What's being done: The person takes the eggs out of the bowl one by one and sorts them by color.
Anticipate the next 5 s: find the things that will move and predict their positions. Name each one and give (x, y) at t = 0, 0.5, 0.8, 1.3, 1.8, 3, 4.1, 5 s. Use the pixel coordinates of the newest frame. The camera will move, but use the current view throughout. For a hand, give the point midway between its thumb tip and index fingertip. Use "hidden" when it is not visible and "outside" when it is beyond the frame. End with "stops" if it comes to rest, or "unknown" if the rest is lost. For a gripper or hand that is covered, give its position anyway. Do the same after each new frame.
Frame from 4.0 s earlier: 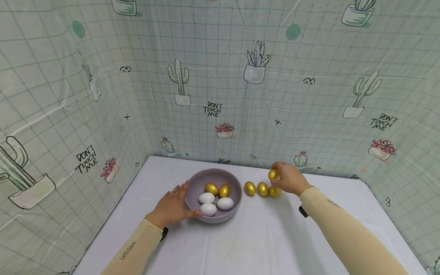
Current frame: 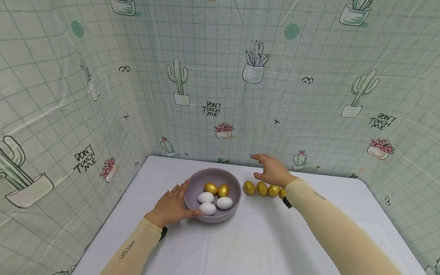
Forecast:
golden egg: (223, 191) (223, 191) (223, 191) (221, 191) (221, 191) (220, 192) (229, 174) (255, 170)
right hand: (253, 165) (229, 171) (223, 178) (221, 183) (221, 187) (223, 193) (229, 172) (254, 169)

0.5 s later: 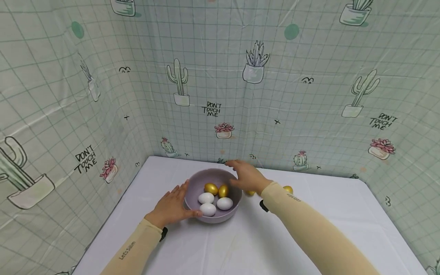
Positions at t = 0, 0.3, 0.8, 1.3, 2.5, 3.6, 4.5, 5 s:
golden egg: (223, 191) (223, 191) (222, 191) (221, 191) (220, 193) (229, 174) (255, 170) (271, 173)
right hand: (229, 171) (223, 178) (221, 184) (221, 187) (223, 193) (230, 172) (255, 169) (269, 172)

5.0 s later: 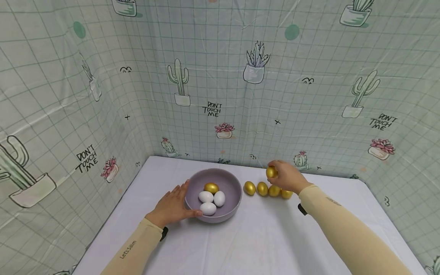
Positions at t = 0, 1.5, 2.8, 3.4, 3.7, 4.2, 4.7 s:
golden egg: (272, 173) (298, 182) (298, 190) (297, 193) stops
right hand: (269, 172) (295, 180) (295, 189) (295, 191) (295, 191) (297, 190) (295, 183)

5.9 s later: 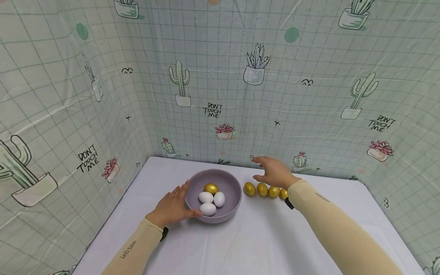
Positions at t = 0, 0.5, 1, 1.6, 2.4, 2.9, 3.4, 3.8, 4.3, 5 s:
golden egg: (211, 189) (211, 189) (211, 189) (211, 189) (210, 188) (211, 189) (212, 191) (212, 191) (213, 187) (224, 174)
right hand: (254, 168) (237, 169) (223, 176) (215, 183) (212, 189) (212, 189) (213, 191) (213, 191) (214, 186) (225, 173)

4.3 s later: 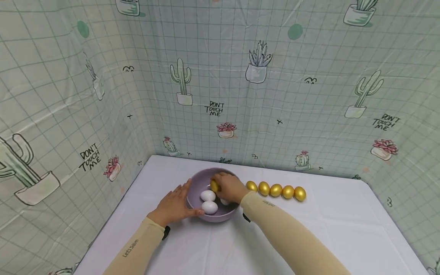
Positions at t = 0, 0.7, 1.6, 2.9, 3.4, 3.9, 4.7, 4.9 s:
golden egg: (214, 186) (225, 173) (264, 169) (310, 181) (313, 189) (311, 193) stops
right hand: (215, 185) (227, 172) (264, 169) (307, 180) (311, 188) (309, 192) stops

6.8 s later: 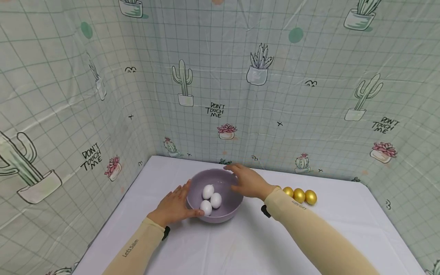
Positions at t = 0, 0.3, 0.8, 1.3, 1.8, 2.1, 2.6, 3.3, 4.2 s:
white egg: (216, 200) (216, 200) (215, 200) (215, 200) (215, 200) (215, 200) (215, 196) (236, 181) (257, 199)
right hand: (229, 176) (221, 184) (216, 195) (215, 198) (215, 199) (215, 199) (216, 195) (236, 180) (256, 198)

